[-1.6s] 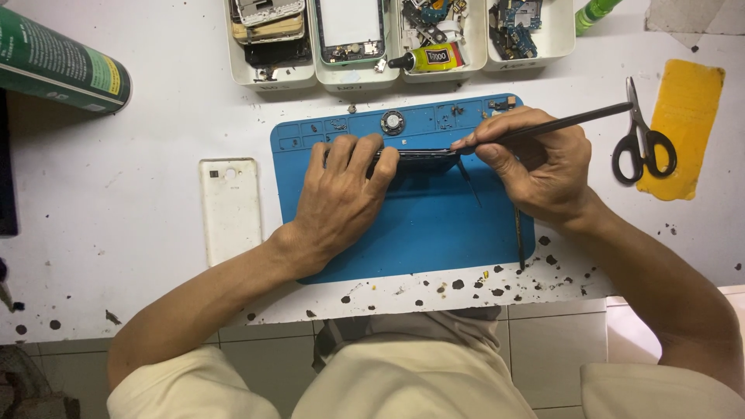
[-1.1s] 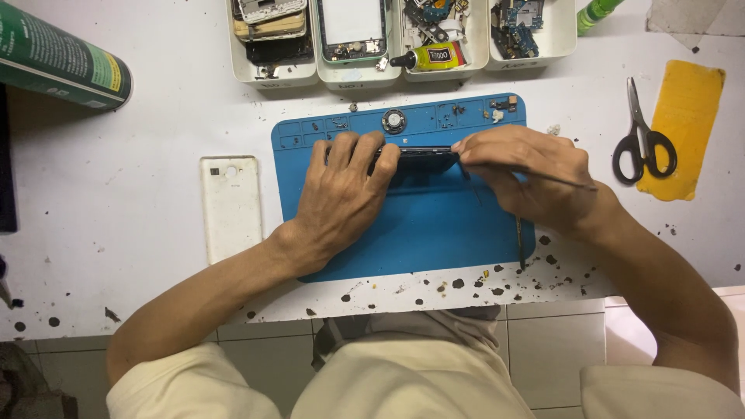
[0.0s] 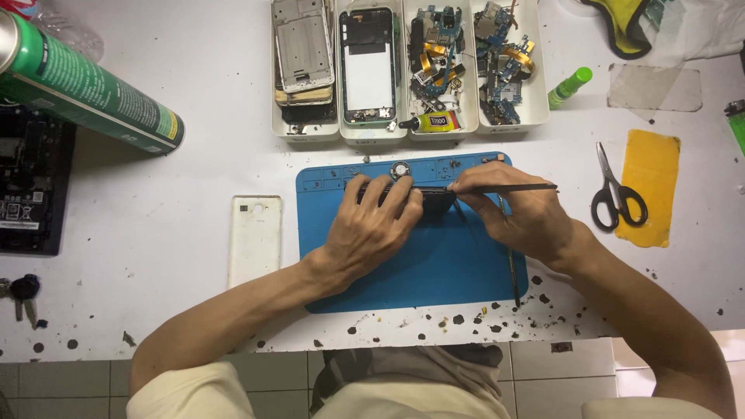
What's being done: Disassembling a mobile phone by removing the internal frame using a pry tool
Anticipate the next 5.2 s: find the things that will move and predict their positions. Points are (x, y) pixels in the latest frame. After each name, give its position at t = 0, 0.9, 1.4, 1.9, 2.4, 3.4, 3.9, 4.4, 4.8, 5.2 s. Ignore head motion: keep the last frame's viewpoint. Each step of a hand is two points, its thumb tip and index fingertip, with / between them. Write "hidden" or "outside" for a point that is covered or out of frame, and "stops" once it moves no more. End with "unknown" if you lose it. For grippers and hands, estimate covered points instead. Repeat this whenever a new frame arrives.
black phone body: (426, 198) (424, 201) (425, 201) (426, 202) (426, 201) (426, 203) (426, 202) (425, 204) (437, 207) (436, 214)
black internal phone frame: (426, 201) (424, 204) (425, 204) (426, 205) (426, 203) (426, 206) (426, 205) (425, 207) (437, 210) (433, 218)
black tweezers used as a pry tool: (503, 189) (505, 148) (512, 147) (522, 169) (504, 141) (501, 151) (487, 181) (486, 185) (534, 154) (507, 229)
left hand: (414, 205)/(416, 198) (413, 201)/(414, 199) (414, 194)/(414, 192) (413, 197)/(414, 193) (404, 188)/(413, 191) (406, 191)/(415, 193) (407, 187)/(414, 190) (403, 191)/(414, 193) (403, 203)/(411, 204) (408, 206)/(408, 208)
right hand: (462, 191)/(456, 188) (461, 174)/(453, 169) (469, 170)/(462, 165) (467, 187)/(465, 182) (465, 175)/(461, 168) (463, 186)/(456, 176) (451, 199)/(451, 189) (450, 201)/(449, 189) (510, 176)/(494, 169) (461, 227)/(462, 206)

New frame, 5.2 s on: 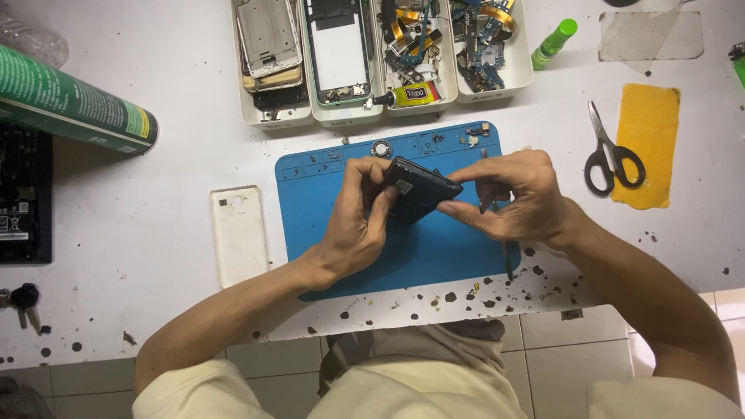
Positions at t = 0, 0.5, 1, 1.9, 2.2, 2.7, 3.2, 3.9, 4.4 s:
black phone body: (416, 191) (409, 193) (415, 171) (405, 190) (413, 200) (418, 212) (417, 199) (415, 187) (411, 192)
black internal phone frame: (413, 196) (410, 204) (414, 186) (409, 192) (415, 200) (420, 209) (420, 197) (419, 187) (413, 192)
black tweezers used as a pry tool: (489, 200) (459, 181) (465, 162) (445, 177) (451, 194) (449, 216) (443, 220) (499, 91) (476, 84)
left hand: (388, 185)/(387, 187) (393, 183)/(397, 175) (382, 183)/(382, 172) (403, 201)/(390, 124) (411, 217)/(406, 138) (420, 231)/(422, 151) (406, 220)/(421, 150) (403, 215)/(418, 158) (403, 214)/(413, 159)
right hand: (442, 202)/(441, 180) (426, 208)/(419, 172) (433, 173)/(422, 145) (418, 196)/(428, 189) (417, 215)/(421, 204) (421, 225)/(425, 216) (416, 226)/(417, 217) (467, 129)/(448, 127) (455, 128)/(444, 113)

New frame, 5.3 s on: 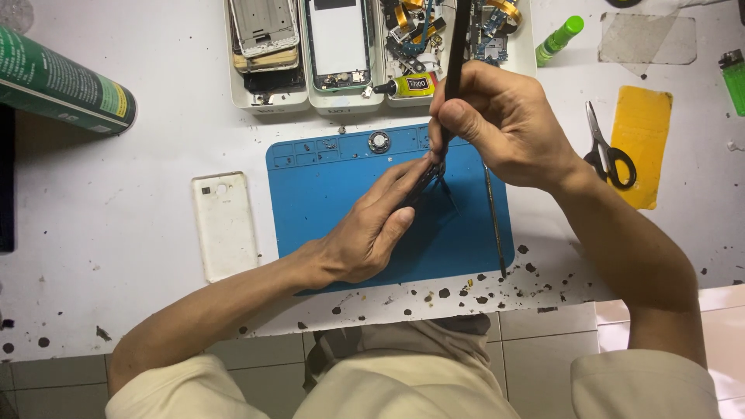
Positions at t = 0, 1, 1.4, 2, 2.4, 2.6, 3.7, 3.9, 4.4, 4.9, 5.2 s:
black phone body: (421, 189) (422, 198) (416, 206) (404, 213) (397, 212) (391, 209) (388, 209) (388, 207) (385, 213) (377, 201) (369, 184)
black internal phone frame: (424, 190) (426, 200) (418, 208) (406, 216) (398, 215) (392, 212) (389, 212) (389, 212) (386, 221) (378, 211) (371, 192)
black tweezers used as a pry tool: (454, 76) (527, 98) (498, 197) (526, 164) (550, 135) (551, 145) (505, 133) (483, 106) (449, 105) (510, 87) (454, 195)
left hand: (409, 210)/(427, 159) (395, 228)/(430, 171) (390, 229)/(427, 180) (375, 231)/(424, 184) (367, 231)/(428, 178) (362, 227)/(421, 178) (357, 213)/(416, 182) (356, 207)/(416, 177) (358, 195)/(414, 175) (341, 166)/(404, 155) (328, 162)/(388, 134)
right hand: (443, 115)/(432, 113) (517, 127)/(497, 126) (445, 188)/(448, 166) (438, 202)/(443, 185) (507, 164)/(484, 148) (492, 177)/(478, 166) (449, 172)/(443, 161) (445, 153)/(435, 142) (432, 134)/(419, 131) (489, 129)/(475, 124) (404, 227)/(415, 191)

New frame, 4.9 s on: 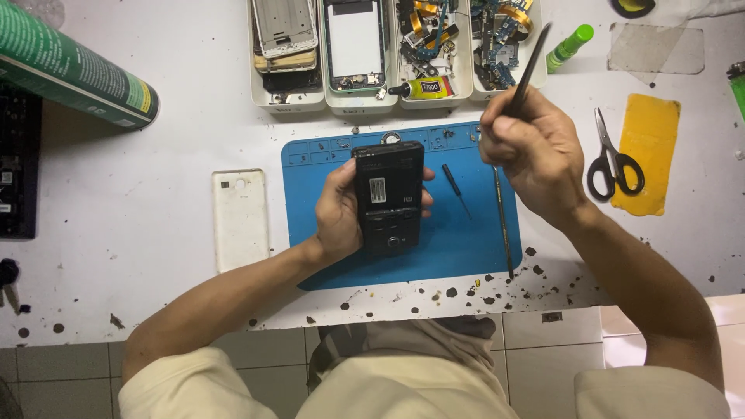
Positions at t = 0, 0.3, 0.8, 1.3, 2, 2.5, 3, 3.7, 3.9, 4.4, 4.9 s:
black phone body: (389, 198) (381, 181) (388, 178) (399, 199) (400, 206) stops
black internal phone frame: (390, 207) (384, 189) (392, 184) (406, 198) (404, 206) (403, 206) (402, 204) (404, 195) (407, 196) (407, 195) (407, 173)
black tweezers used as a pry tool: (521, 90) (465, 193) (427, 204) (448, 198) (441, 188) (447, 192) (450, 191) (473, 184) (476, 184) (478, 187) (505, 179)
left hand: (356, 163)/(417, 154) (343, 158)/(401, 133) (365, 179)/(369, 112) (363, 230)/(366, 157) (365, 237)/(360, 177) (360, 239)/(359, 176) (360, 236)/(357, 172) (364, 228)/(353, 160) (353, 203)/(356, 169) (350, 190)/(352, 177) (351, 202)/(351, 164)
right hand: (500, 129)/(487, 125) (415, 223)/(426, 189) (395, 243)/(418, 176) (437, 237)/(423, 167) (435, 239)/(419, 177) (439, 243)/(425, 175) (437, 236)/(426, 173) (439, 228)/(437, 159) (442, 228)/(438, 162) (454, 223)/(441, 173) (467, 180)/(464, 169)

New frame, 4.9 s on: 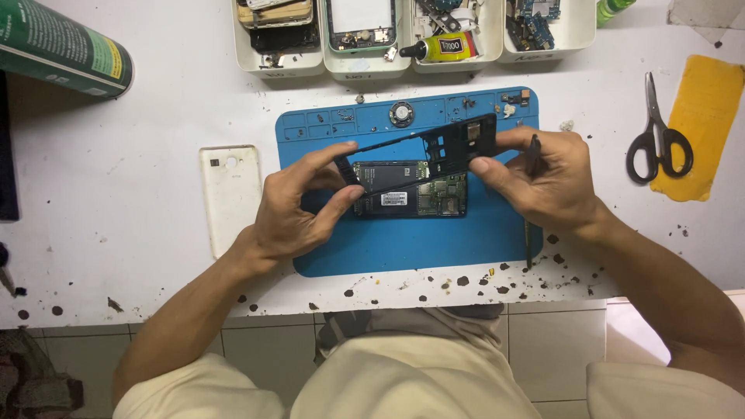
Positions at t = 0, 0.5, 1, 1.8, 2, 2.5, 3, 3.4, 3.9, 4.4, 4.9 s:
black internal phone frame: (419, 156) (419, 157) (433, 153) (442, 144) (441, 145) (440, 150) (441, 151) (445, 157) (479, 193) (473, 202) (428, 182)
black tweezers used as a pry tool: (532, 163) (544, 154) (523, 165) (537, 148) (534, 149) (530, 153) (529, 152) (527, 150) (532, 142) (516, 138) (541, 133)
left hand: (355, 190)/(354, 147) (350, 182)/(351, 166) (373, 199)/(368, 185) (373, 205)/(383, 203) (367, 200)/(371, 201) (359, 189)/(354, 216) (359, 179)/(363, 181) (332, 154)/(349, 186) (424, 255)/(421, 180) (447, 272)/(422, 197) (437, 233)/(379, 202)
right hand: (487, 162)/(484, 150) (486, 154)/(483, 139) (461, 166)/(454, 153) (476, 149)/(470, 146) (473, 150)/(470, 147) (476, 154)/(472, 151) (476, 153)/(471, 149) (478, 156)/(473, 153) (471, 181)/(455, 169) (462, 181)/(450, 173) (508, 146)/(482, 138)

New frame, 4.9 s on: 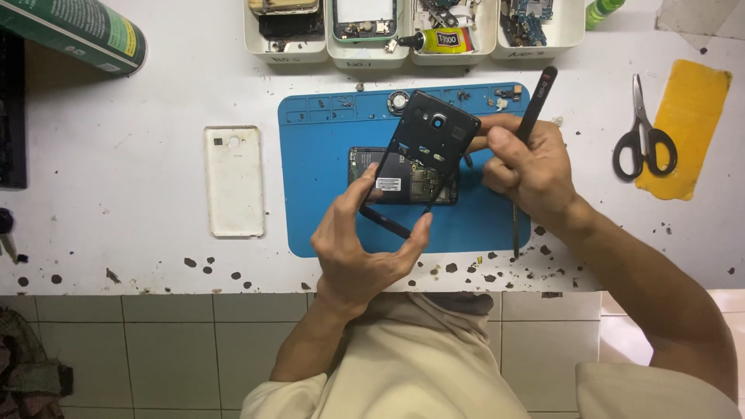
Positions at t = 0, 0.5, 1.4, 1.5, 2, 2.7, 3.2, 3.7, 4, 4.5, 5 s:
black internal phone frame: (419, 165) (421, 171) (325, 176) (307, 173) (289, 183) (299, 186) (303, 185) (299, 159) stops
black tweezers used as a pry tool: (527, 122) (526, 131) (529, 106) (529, 103) (497, 126) (493, 172) stops
left hand: (426, 213)/(370, 179) (440, 214)/(383, 174) (329, 228)/(328, 187) (301, 216)/(311, 187) (270, 202)/(263, 188) (281, 191)/(273, 186) (313, 188)/(310, 172) (385, 222)/(404, 152) (370, 188)/(402, 150) (380, 207)/(406, 147) (411, 167)/(412, 162)
right hand: (496, 135)/(472, 127) (470, 144)/(469, 138) (526, 111)/(485, 96) (529, 102)/(487, 93) (497, 135)/(469, 127) (486, 185)/(491, 148) (482, 186)/(496, 159) (484, 188)/(495, 164) (523, 172)/(525, 141) (467, 162)/(457, 132) (471, 165)/(456, 132)

